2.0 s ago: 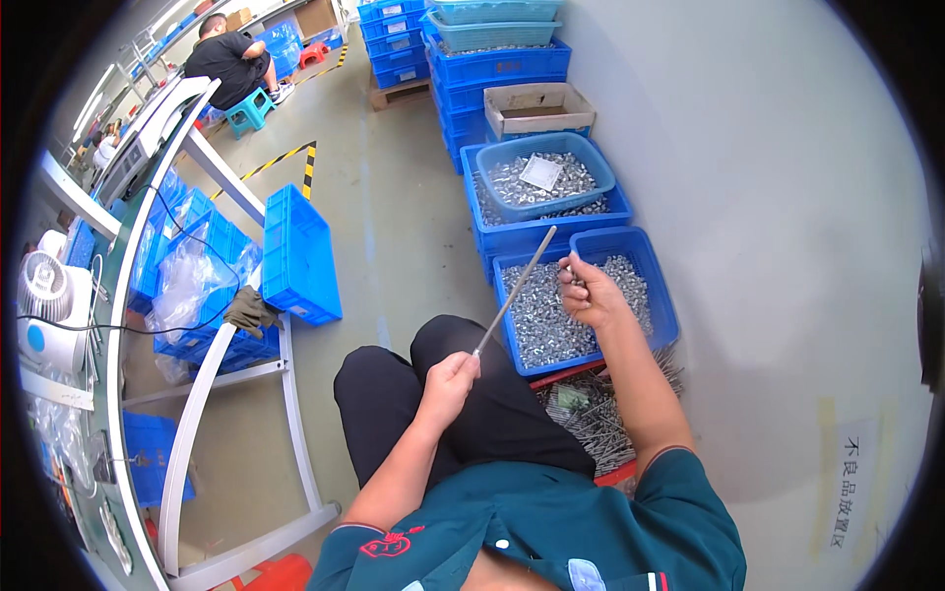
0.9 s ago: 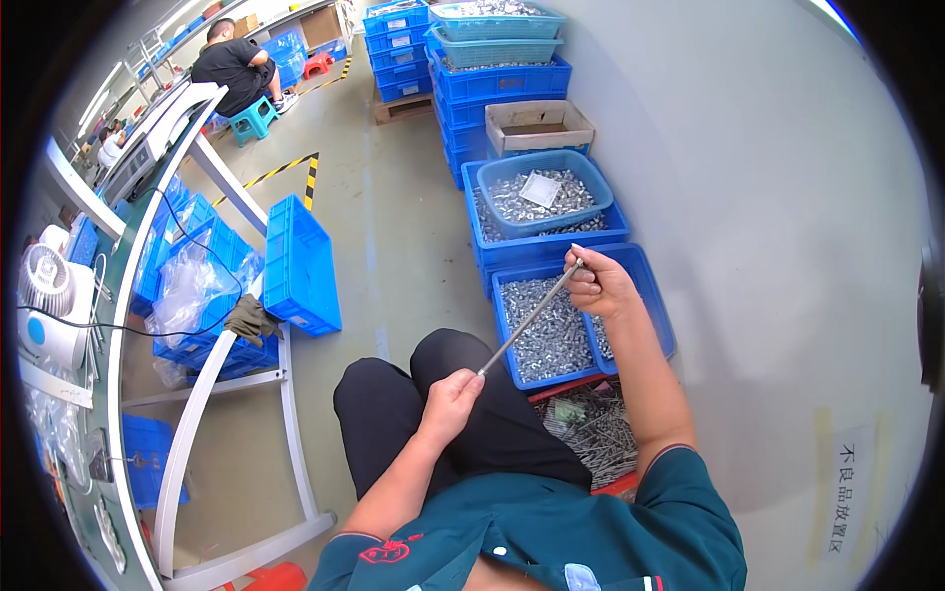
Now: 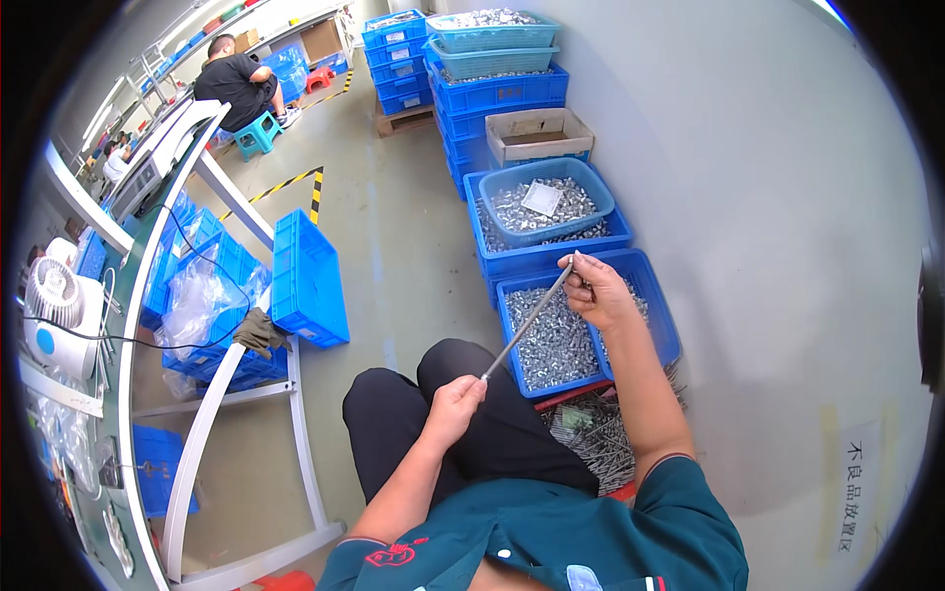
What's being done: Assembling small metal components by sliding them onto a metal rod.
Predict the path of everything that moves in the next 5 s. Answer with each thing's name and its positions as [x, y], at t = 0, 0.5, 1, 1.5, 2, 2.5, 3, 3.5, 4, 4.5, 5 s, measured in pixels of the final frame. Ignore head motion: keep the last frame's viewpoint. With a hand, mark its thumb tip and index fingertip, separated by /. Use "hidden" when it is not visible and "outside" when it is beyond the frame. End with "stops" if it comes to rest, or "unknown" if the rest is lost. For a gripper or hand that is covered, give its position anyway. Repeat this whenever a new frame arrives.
long metal rod: [527, 324] [529, 318] [517, 307] [536, 321] [534, 319] [531, 317] [528, 314] [532, 316] stops
handful of small metal sleeves: [580, 281] [579, 280] [583, 278] [587, 277] [585, 277] [586, 277] [568, 331] [567, 315] [595, 279] [585, 279] [592, 272]
right hand: [578, 256]/[564, 263] [580, 257]/[564, 256] [538, 318]/[534, 318] [589, 246]/[575, 253] [585, 249]/[574, 253] [586, 253]/[577, 256] [559, 321]/[551, 315] [568, 300]/[558, 302] [600, 254]/[590, 265] [583, 256]/[571, 267] [599, 248]/[583, 256]

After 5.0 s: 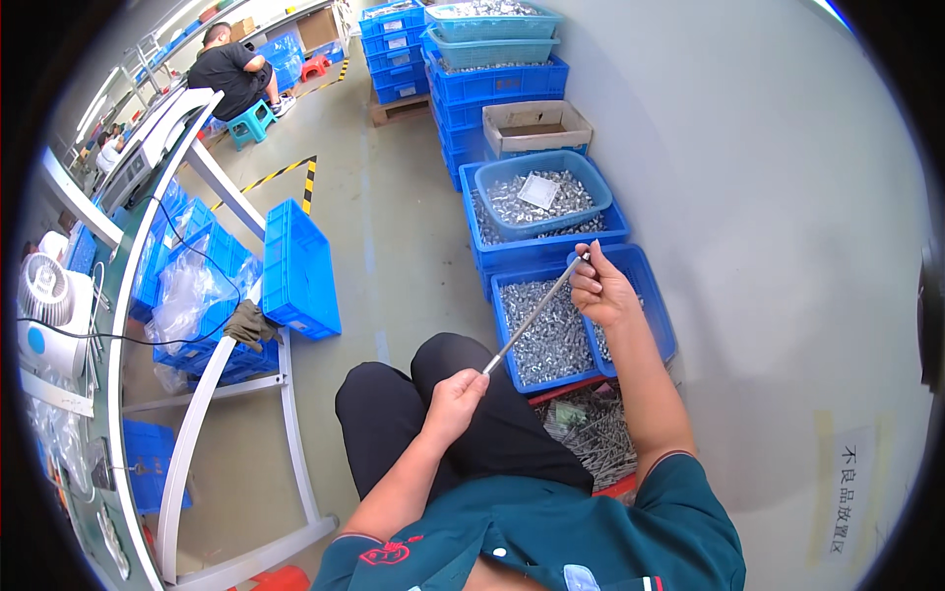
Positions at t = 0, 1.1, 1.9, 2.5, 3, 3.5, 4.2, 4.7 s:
handful of small metal sleeves: [591, 267] [569, 309] [584, 270] [583, 266] [583, 257] [574, 263] [581, 263] [586, 258]
right hand: [598, 243]/[581, 251] [566, 295]/[558, 289] [592, 254]/[576, 258] [577, 250]/[577, 267] [584, 242]/[574, 260] [582, 249]/[566, 257] [587, 255]/[575, 249] [593, 248]/[581, 251]

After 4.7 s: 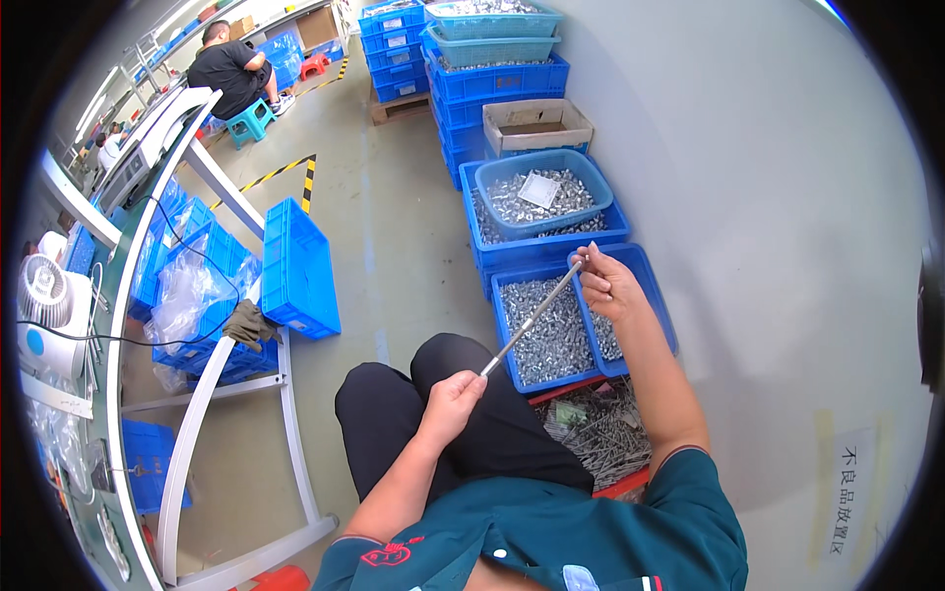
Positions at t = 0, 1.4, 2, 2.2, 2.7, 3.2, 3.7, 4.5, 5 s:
long metal rod: [532, 319] [521, 310] [533, 321] [533, 319] [524, 317] [521, 302] [515, 306] stops
handful of small metal sleeves: [586, 259] [550, 292] [583, 261] [583, 262] [547, 287] hidden hidden hidden hidden
right hand: [593, 248]/[581, 252] [552, 286]/[532, 287] [588, 256]/[584, 230] [586, 257]/[580, 233] [559, 269]/[546, 262] [551, 324]/[551, 320] [540, 336]/[551, 312] [526, 330]/[535, 328] [559, 313]/[551, 316]

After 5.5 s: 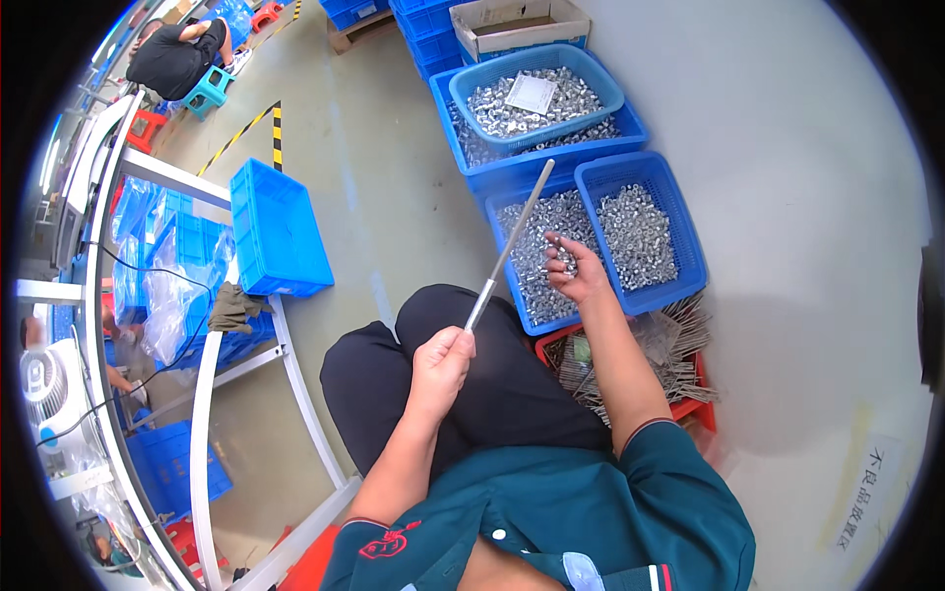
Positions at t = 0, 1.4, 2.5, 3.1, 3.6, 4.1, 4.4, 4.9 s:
long metal rod: [511, 244] [525, 262] [529, 250] [533, 262] [534, 261] [532, 264] [535, 265] [516, 250]
handful of small metal sleeves: [567, 260] [601, 216] [593, 247] [605, 228] [598, 215] [602, 214] [603, 221] [583, 251]
right hand: [563, 238]/[549, 236] [581, 182]/[568, 182] [579, 215]/[568, 228] [604, 185]/[589, 192] [598, 167]/[579, 172] [591, 171]/[583, 177] [584, 184]/[581, 185] [567, 231]/[555, 222]

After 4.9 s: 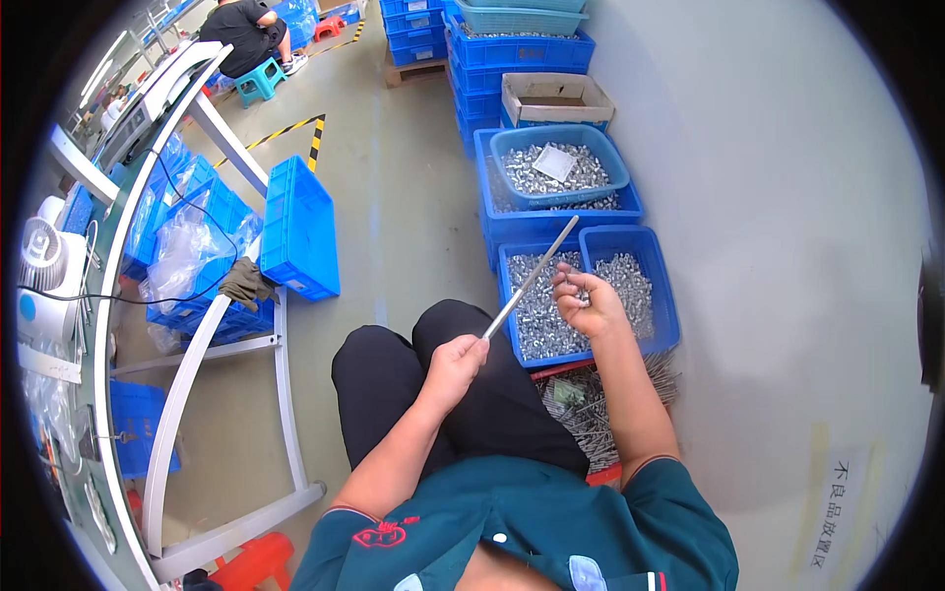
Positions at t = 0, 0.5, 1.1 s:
long metal rod: [530, 279] [538, 288] [544, 293]
handful of small metal sleeves: [580, 293] [596, 272] [602, 263]
right hand: [570, 274]/[561, 267] [597, 241]/[586, 246] [609, 221]/[591, 236]

